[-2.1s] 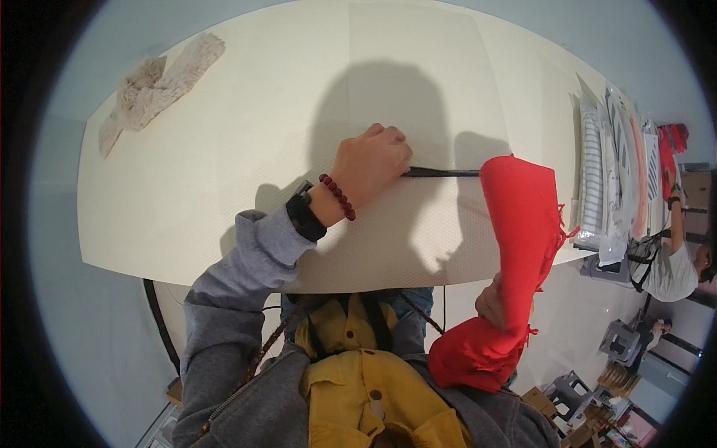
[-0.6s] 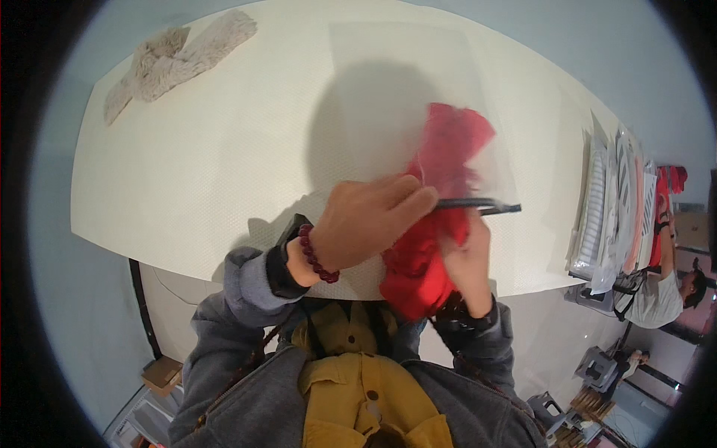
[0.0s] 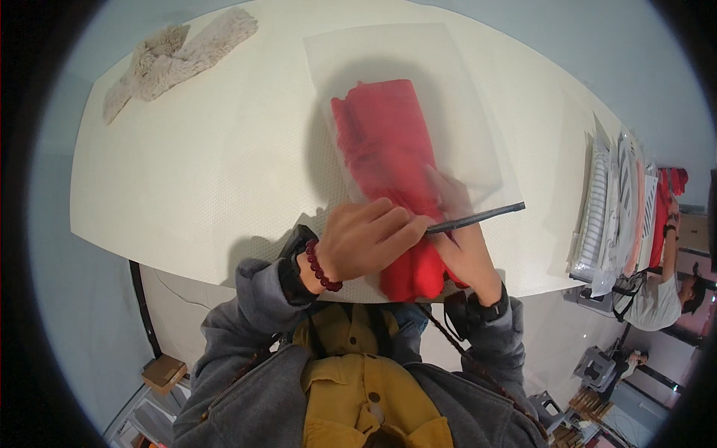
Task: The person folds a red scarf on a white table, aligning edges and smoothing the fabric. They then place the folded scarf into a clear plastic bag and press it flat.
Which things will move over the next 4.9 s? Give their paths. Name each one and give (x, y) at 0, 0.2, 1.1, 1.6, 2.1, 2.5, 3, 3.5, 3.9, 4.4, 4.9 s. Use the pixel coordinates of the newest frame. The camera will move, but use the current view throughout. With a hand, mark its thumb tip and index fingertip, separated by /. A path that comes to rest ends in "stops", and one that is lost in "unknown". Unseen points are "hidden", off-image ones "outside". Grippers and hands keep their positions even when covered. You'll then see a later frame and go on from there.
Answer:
red scarf: (395, 179) (393, 180) (423, 185) (415, 178) (420, 175) (410, 175) (411, 180) (413, 182) (413, 184) (412, 181) (413, 189)
clear plastic zip bag: (409, 123) (407, 124) (428, 136) (416, 131) (414, 125) (400, 127) (400, 129) (406, 131) (401, 131) stops
left hand: (406, 234)/(424, 218) (404, 237)/(425, 221) (403, 238)/(417, 224) (412, 244)/(421, 240) (415, 246)/(423, 239) (412, 251)/(420, 244) (399, 244)/(412, 231) (391, 255)/(403, 243) (402, 247)/(409, 229) (419, 252)/(428, 239) (412, 261)/(423, 250)
right hand: (420, 228)/(431, 167) (421, 234)/(427, 177) (427, 260)/(433, 216) (383, 158)/(384, 123) (386, 147)/(394, 104) (342, 177)/(332, 133) (465, 259)/(485, 225) (470, 287)/(482, 268) (457, 287)/(448, 271) (466, 298)/(458, 274) (447, 269)/(438, 249)

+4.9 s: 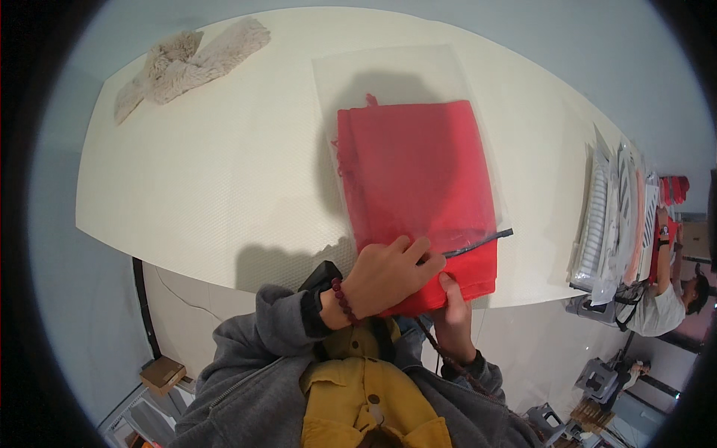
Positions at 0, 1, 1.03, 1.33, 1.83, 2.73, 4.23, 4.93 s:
red scarf: (417, 199) (407, 149) (406, 152) (407, 155) (408, 158) (402, 157) (398, 160) (378, 174)
clear plastic zip bag: (408, 148) (406, 153) (405, 155) (407, 159) (408, 163) (402, 165) (398, 169) (373, 181)
left hand: (415, 268)/(426, 257) (414, 269)/(424, 262) (414, 269)/(423, 262) (406, 280)/(415, 272) (362, 274)/(370, 262) (365, 280)/(368, 274) (309, 268)/(317, 224) (383, 328)/(387, 333)
right hand: (448, 276)/(440, 257) (436, 217)/(420, 213) (436, 229)/(419, 225) (479, 235)/(460, 228) (493, 221)/(476, 200) (400, 226)/(368, 215) (464, 277)/(463, 285) (394, 315)/(389, 324)

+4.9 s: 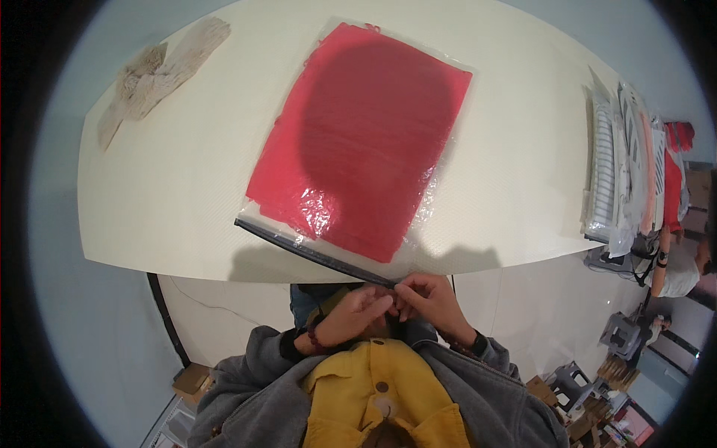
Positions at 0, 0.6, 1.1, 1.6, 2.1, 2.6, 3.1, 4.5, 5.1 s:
red scarf: (361, 140) (361, 146) (361, 147) (363, 149) (362, 147) (361, 149) (364, 153) (379, 173) (379, 166)
clear plastic zip bag: (357, 148) (357, 154) (357, 156) (359, 156) (359, 155) (358, 158) (360, 160) (378, 180) (378, 172)
left hand: (388, 301)/(394, 305) (287, 269)/(295, 242) (393, 309)/(406, 300) (400, 299)/(399, 293) (398, 293)/(400, 296) (403, 295)/(409, 300) (396, 292)/(400, 300) (303, 307)/(304, 323) (382, 192)/(398, 142)
right hand: (398, 286)/(395, 295) (416, 288)/(412, 303) (408, 293)/(406, 303) (404, 296)/(402, 313) (400, 295)/(403, 312) (407, 284)/(410, 310) (400, 288)/(406, 316) (469, 281)/(475, 303) (395, 198)/(414, 146)

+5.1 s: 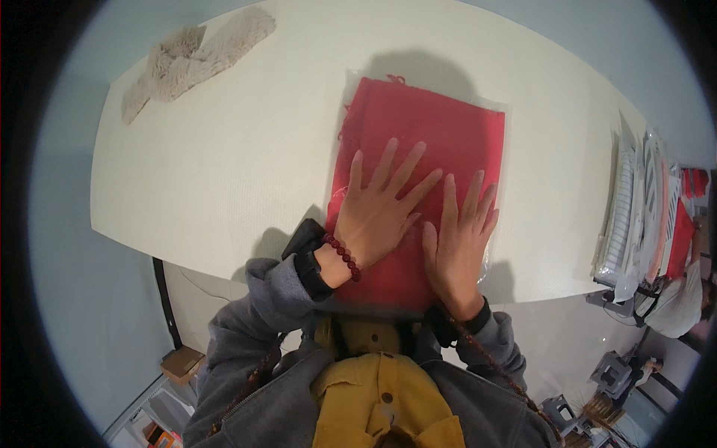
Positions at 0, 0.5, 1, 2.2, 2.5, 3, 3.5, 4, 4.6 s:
red scarf: (414, 193) (414, 185) (410, 188) (405, 194) (392, 211) (392, 226) (383, 222) stops
clear plastic zip bag: (413, 198) (414, 187) (410, 188) (407, 201) (396, 214) (397, 228) (389, 223) stops
left hand: (413, 218)/(437, 172) (414, 226)/(433, 181) (416, 226)/(431, 182) (366, 100)/(354, 86) (292, 162)/(270, 166) (279, 225)/(281, 191) (388, 241)/(391, 182) (387, 241)/(383, 193) (383, 229)/(387, 179)
right hand: (426, 225)/(452, 178) (417, 235)/(439, 190) (418, 236)/(438, 195) (398, 315)/(394, 263) (491, 252)/(484, 221) (401, 289)/(434, 228) (395, 266)/(414, 221) (391, 274)/(409, 232) (390, 263)/(408, 219)

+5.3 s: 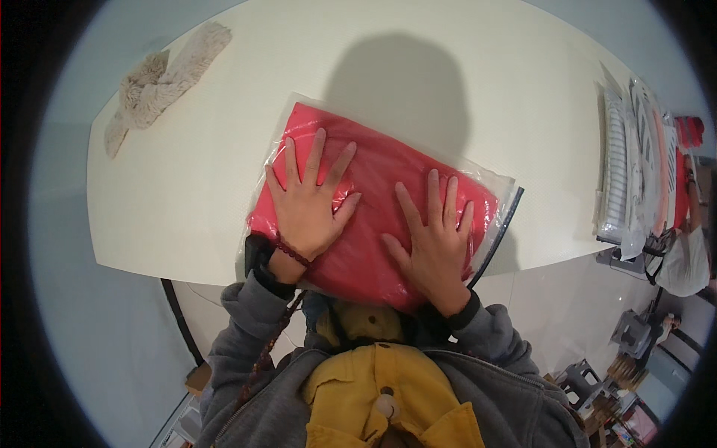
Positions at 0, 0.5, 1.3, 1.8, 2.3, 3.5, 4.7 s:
left hand: (350, 193)/(349, 146) (355, 238)/(367, 192) (367, 264)/(380, 235) (263, 213)/(249, 222) (286, 236)/(253, 206) (400, 231)/(383, 179) (310, 250)/(288, 210)
right hand: (388, 235)/(403, 185) (457, 233)/(489, 192) (446, 256)/(468, 220) (468, 285)/(461, 286) (494, 230)/(520, 206) (405, 215)/(413, 170) (373, 254)/(384, 198)

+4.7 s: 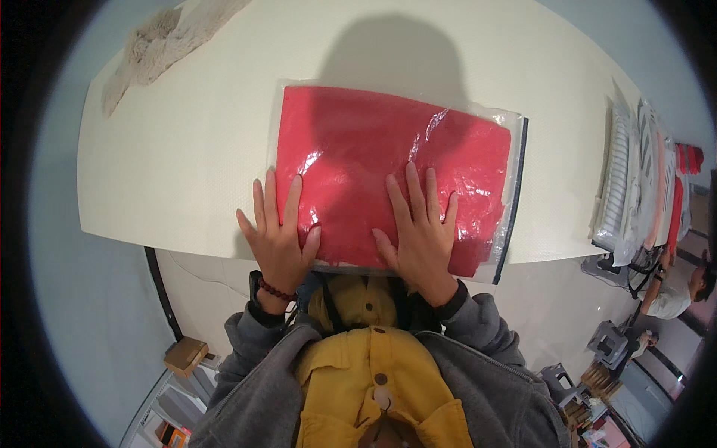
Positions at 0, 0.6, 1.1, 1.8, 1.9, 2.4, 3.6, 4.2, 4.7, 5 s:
left hand: (311, 224)/(293, 180) (363, 202)/(353, 147) (355, 209)/(349, 151) (400, 133)/(413, 92) (400, 133)/(413, 91) (410, 194)/(420, 145) (405, 262)/(407, 203) (388, 119)/(396, 78) (396, 113)/(401, 72) (362, 138)/(350, 88)
right hand: (379, 233)/(397, 176) (395, 232)/(412, 165) (397, 160)/(420, 108) (418, 172)/(457, 118) (421, 173)/(456, 124) (431, 168)/(459, 123) (422, 246)/(430, 183) (389, 112)/(412, 71) (397, 108)/(413, 70) (395, 108)/(414, 69)

